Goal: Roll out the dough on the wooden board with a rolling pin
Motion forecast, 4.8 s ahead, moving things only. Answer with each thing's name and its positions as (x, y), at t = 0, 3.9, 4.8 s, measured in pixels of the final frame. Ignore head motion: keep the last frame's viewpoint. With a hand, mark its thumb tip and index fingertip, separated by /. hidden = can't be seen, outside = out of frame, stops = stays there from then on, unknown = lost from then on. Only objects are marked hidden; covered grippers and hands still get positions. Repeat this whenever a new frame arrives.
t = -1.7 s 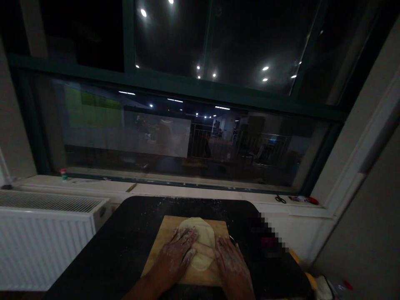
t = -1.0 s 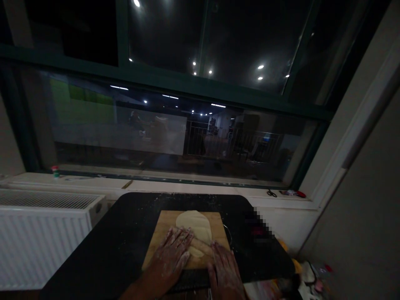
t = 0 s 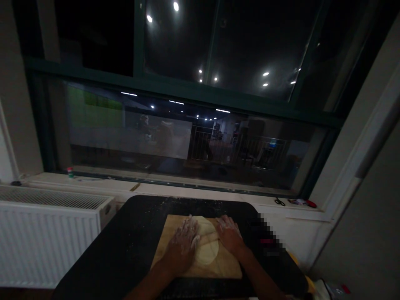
left hand: (195, 240)/(199, 224) (187, 224)/(192, 218) (196, 232)/(202, 220)

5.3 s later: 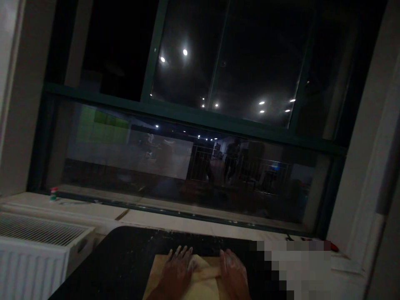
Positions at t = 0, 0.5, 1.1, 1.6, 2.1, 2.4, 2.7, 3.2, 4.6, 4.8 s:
wooden rolling pin: (205, 272) (202, 262) (210, 287) (200, 259) (209, 280) (210, 294) (209, 274) (210, 269) outside outside
left hand: (190, 264)/(197, 255) (187, 252)/(189, 245) outside/(203, 278) (188, 243)/(190, 243) (194, 281)/(201, 265) outside/(202, 284) (198, 261)/(201, 247) (197, 256)/(199, 243) (198, 295)/(208, 280) outside/(200, 296)

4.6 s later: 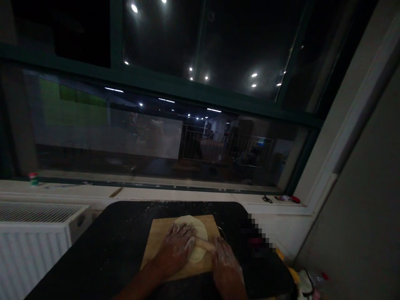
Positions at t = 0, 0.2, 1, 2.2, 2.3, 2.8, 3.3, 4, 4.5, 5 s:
wooden rolling pin: (202, 244) (197, 256) (202, 249) (195, 229) (195, 234) (199, 238) (191, 216) (199, 233) (194, 222) (192, 239)
left hand: (191, 240)/(199, 231) (182, 255)/(192, 241) (189, 252)/(198, 236) (183, 232)/(187, 221) (184, 239)/(189, 225) (186, 252)/(192, 232) (179, 211)/(181, 209) (186, 249)/(193, 231) (184, 215)/(188, 210) (183, 226)/(187, 214)
right hand: (213, 252)/(212, 236) (207, 283)/(208, 260) (218, 256)/(214, 242) unknown

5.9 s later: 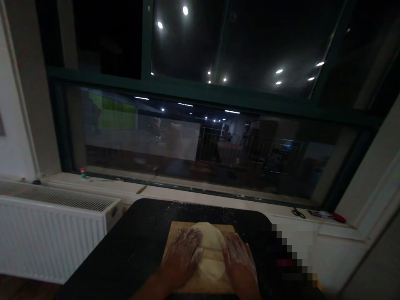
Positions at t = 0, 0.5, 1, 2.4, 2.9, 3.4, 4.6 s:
wooden rolling pin: (212, 255) (212, 239) (213, 263) (213, 255) (209, 221) (211, 229) (209, 228)
left hand: (199, 251)/(205, 235) (200, 226)/(201, 216) (194, 274)/(204, 252) (192, 275)/(201, 252) (202, 208)/(199, 208) (199, 221)/(201, 215) (197, 223)/(199, 214)
right hand: (224, 253)/(220, 240) (225, 227)/(223, 221) unknown

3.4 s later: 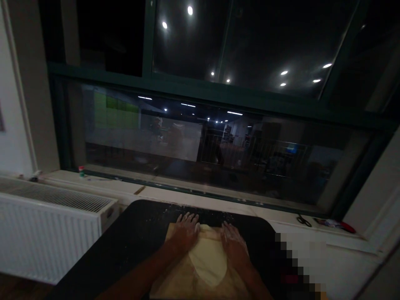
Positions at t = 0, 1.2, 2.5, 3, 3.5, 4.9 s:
wooden rolling pin: (210, 235) (207, 234) (205, 233) (212, 263) (212, 256) (213, 261)
left hand: (197, 226)/(199, 220) (195, 228)/(197, 218) (195, 223)/(197, 216) (193, 263)/(198, 242) (197, 241)/(201, 227) (198, 263)/(204, 243)

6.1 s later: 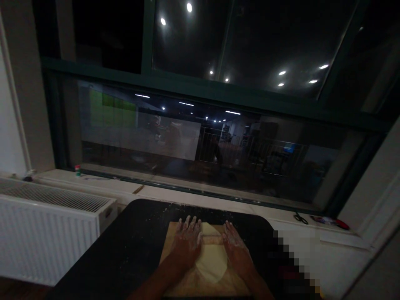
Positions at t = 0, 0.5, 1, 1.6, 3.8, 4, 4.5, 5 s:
wooden rolling pin: (211, 240) (211, 249) (206, 225) (210, 247) (212, 244) (215, 255) (212, 243) (212, 243)
left hand: (200, 235)/(202, 223) (199, 259)/(206, 239) (196, 213)/(195, 215) (200, 230)/(202, 218) (198, 233)/(200, 223) (199, 254)/(203, 238) (198, 232)/(202, 226) (199, 231)/(200, 222)
right hand: (224, 237)/(222, 227) (226, 254)/(221, 239) (217, 213)/(214, 212) (224, 232)/(222, 223) (227, 233)/(222, 227) (232, 259)/(228, 245) (224, 230)/(221, 226) (228, 235)/(222, 229)

